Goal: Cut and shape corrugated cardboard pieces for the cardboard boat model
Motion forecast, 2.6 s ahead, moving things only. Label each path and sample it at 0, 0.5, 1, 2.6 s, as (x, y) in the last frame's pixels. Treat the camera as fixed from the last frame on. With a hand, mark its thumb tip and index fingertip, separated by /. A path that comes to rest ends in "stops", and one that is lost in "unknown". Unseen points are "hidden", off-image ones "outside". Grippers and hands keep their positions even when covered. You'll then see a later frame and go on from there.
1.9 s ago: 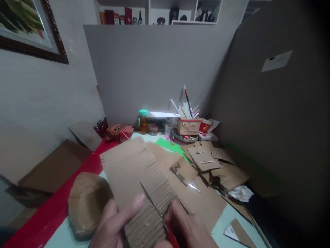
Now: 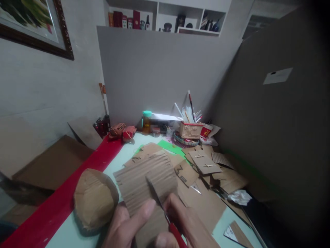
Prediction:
red-handled scissors: (168, 218) (165, 223) (164, 215) (182, 170)
corrugated cardboard piece: hidden (143, 198) (144, 198) (107, 220)
right hand: (150, 244)/(165, 223) outside/(171, 228) (141, 240)/(162, 224) (184, 176)/(184, 172)

